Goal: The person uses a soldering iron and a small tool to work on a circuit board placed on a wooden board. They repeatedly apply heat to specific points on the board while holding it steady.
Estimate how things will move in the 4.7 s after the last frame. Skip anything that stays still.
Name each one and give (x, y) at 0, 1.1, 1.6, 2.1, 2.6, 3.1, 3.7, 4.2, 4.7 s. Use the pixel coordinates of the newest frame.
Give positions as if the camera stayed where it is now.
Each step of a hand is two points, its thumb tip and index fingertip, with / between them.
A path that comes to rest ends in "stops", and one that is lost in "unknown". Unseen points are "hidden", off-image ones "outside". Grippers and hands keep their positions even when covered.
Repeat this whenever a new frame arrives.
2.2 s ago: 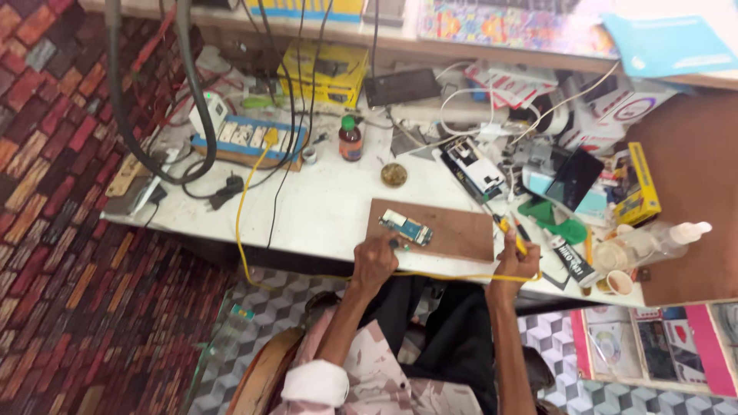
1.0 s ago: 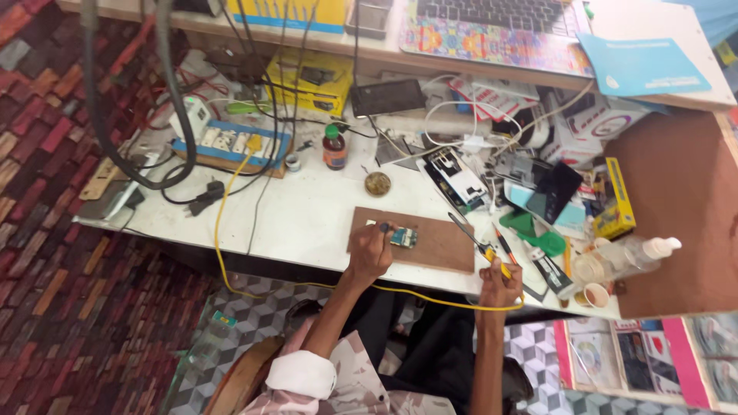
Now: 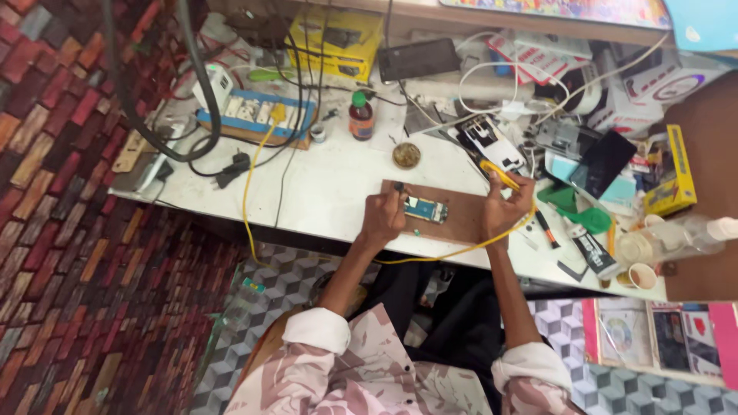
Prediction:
yellow soldering iron: (489, 168) (472, 166) (521, 181) (499, 187) (504, 171) (533, 180) (510, 162) (477, 170) (460, 169)
right hand: (495, 173)/(508, 174) (519, 197)/(506, 168) (592, 226)/(569, 187) (570, 226)/(550, 184) (578, 216)/(559, 175) (618, 219)/(596, 172) (527, 182)/(535, 169) (486, 179)/(494, 169) (465, 175)/(476, 167)

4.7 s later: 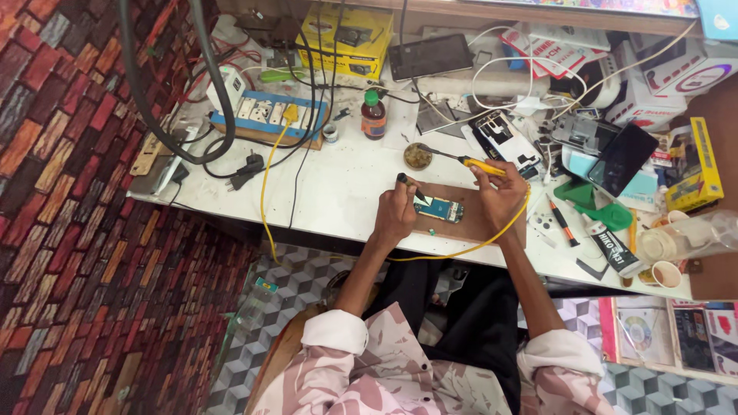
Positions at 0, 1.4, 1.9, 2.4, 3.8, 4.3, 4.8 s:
yellow soldering iron: (470, 163) (458, 167) (458, 165) (463, 158) (499, 163) (523, 230) (526, 237)
right hand: (475, 169)/(486, 161) (461, 174)/(469, 168) (466, 177)/(469, 170) (468, 170)/(474, 161) (507, 168)/(516, 167) (522, 233)/(539, 238) (523, 237)/(542, 247)

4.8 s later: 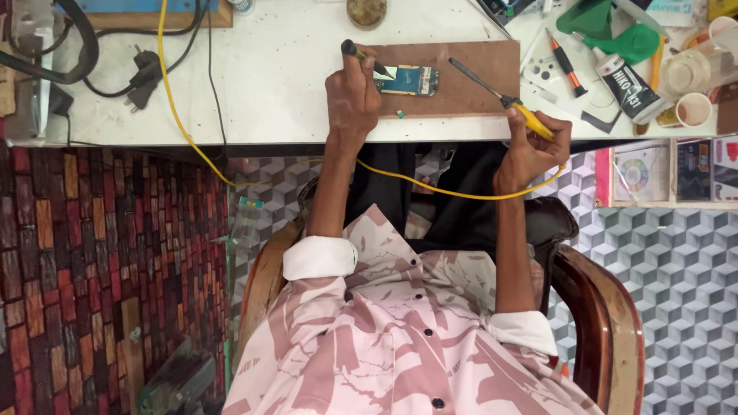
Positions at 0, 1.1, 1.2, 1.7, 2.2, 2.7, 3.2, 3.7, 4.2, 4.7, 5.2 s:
yellow soldering iron: (518, 108) (508, 113) (508, 111) (511, 110) (523, 108) (520, 96) (517, 94) (508, 93) (507, 88) (497, 79) (491, 79)
left hand: (368, 56)/(372, 56) (370, 62)/(369, 57) (369, 62)/(370, 57) (370, 68)/(362, 49) (370, 67)/(359, 50) (371, 67)/(361, 52) (373, 69)/(357, 50) (376, 73)/(363, 53) (376, 74)/(367, 58) (372, 75)/(366, 62) (369, 72)/(370, 66)
right hand: (515, 110)/(538, 117) (502, 110)/(526, 118) (501, 110)/(527, 119) (506, 109)/(528, 118) (518, 117)/(533, 112) (522, 103)/(538, 102) (522, 94)/(532, 99) (513, 92)/(527, 97) (508, 88)/(528, 95) (496, 85)/(530, 84) (485, 85)/(523, 87)

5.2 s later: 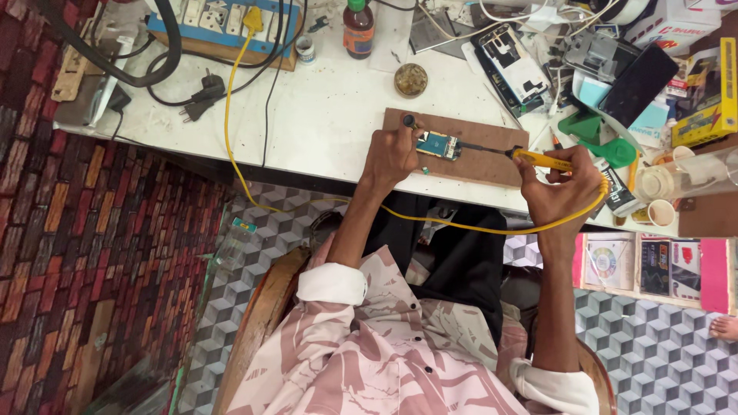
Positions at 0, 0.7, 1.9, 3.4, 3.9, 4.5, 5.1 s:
yellow soldering iron: (521, 154) (520, 153) (531, 160) (529, 176) (532, 167) (526, 159) (505, 145)
right hand: (516, 158)/(548, 166) (512, 158)/(547, 163) (526, 168)/(553, 176) (532, 176)/(546, 185) (536, 166)/(552, 178) (523, 156)/(549, 169) (509, 151)/(542, 140)

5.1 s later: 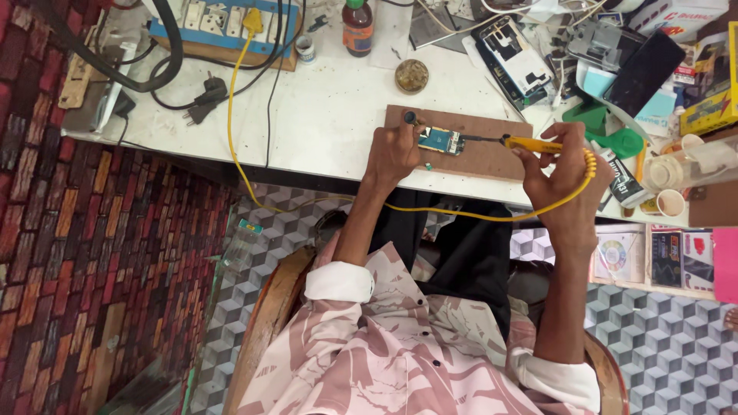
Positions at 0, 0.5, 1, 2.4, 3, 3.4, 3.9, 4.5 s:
yellow soldering iron: (514, 142) (522, 149) (531, 161) (549, 184) (523, 189) (518, 182) (519, 166) (525, 158)
right hand: (518, 149)/(552, 137) (521, 153)/(553, 158) (539, 174)/(553, 168) (550, 196)/(571, 206) (526, 198)/(533, 202) (522, 190)/(534, 201) (524, 181)/(547, 181) (532, 171)/(552, 169)

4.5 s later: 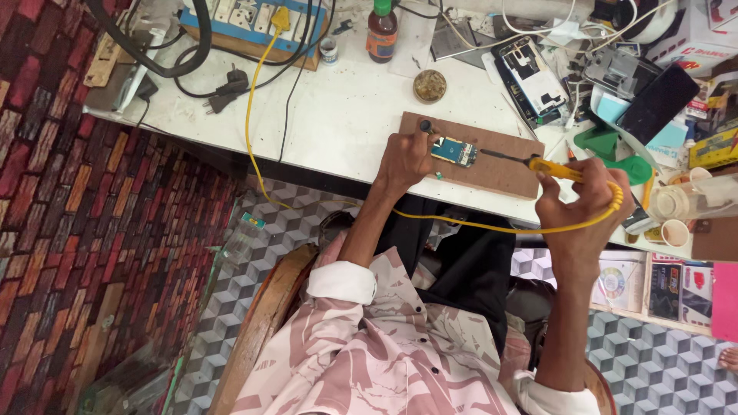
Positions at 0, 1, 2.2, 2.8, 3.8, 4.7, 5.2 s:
yellow soldering iron: (541, 165) (532, 152) (536, 164) (569, 201) (572, 215) (574, 175) (546, 170)
small dark screwdriver: (429, 129) (431, 125) (434, 124) (449, 128) (438, 98) (439, 136) (438, 142)
blue phone circuit board: (452, 151) (452, 151) (454, 149) (480, 147) (528, 159) (528, 159) (495, 148)
left hand: (431, 137)/(429, 126) (436, 135)/(427, 110) (435, 130)/(437, 121) (457, 135)/(458, 133) (440, 92)/(444, 90) (443, 144)/(449, 138) (444, 146)/(449, 137)
right hand: (547, 179)/(568, 178) (536, 160)/(565, 159) (546, 169)/(569, 169) (576, 213)/(594, 219) (582, 230)/(602, 233) (587, 183)/(584, 190) (563, 178)/(565, 180)

